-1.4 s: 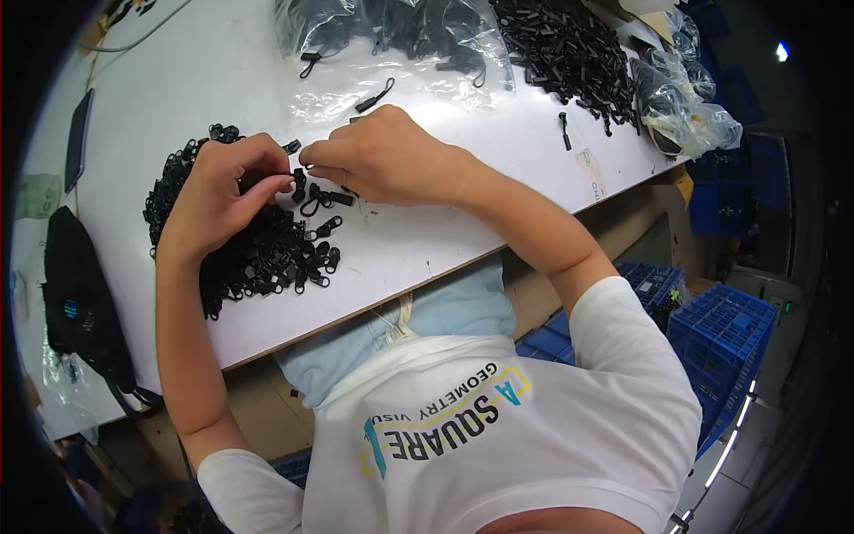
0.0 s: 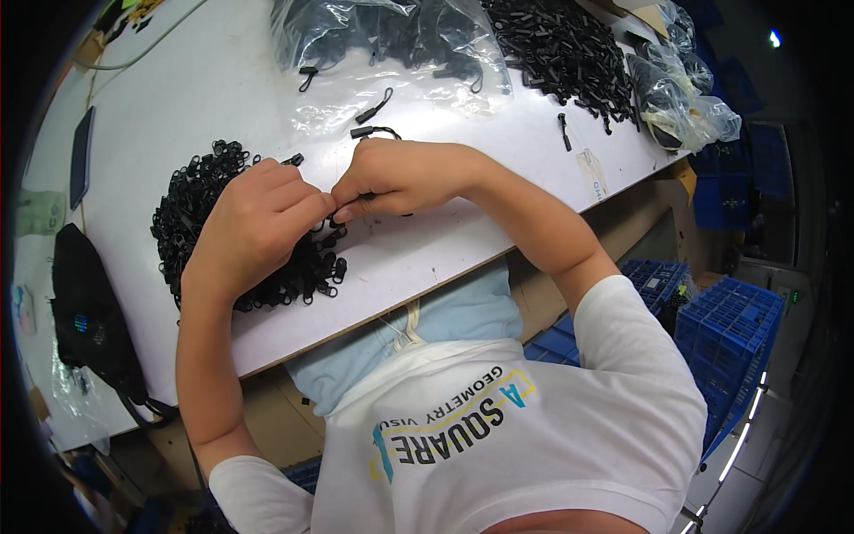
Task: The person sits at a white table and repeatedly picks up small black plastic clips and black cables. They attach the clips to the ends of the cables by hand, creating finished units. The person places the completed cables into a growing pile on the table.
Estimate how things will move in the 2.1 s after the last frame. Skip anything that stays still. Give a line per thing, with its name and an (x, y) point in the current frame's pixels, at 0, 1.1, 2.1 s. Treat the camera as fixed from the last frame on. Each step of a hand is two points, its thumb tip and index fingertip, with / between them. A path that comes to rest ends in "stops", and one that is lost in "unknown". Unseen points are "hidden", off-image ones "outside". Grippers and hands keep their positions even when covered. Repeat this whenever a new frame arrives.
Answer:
black cord pull loop: (358, 199) (331, 184) (306, 181)
small black zipper clip: (331, 215) (321, 183) (328, 188)
left hand: (307, 214)/(318, 208) (312, 180)/(307, 197) (289, 164)/(282, 185)
right hand: (340, 226)/(355, 216) (331, 203)/(328, 181) (332, 204)/(339, 185)

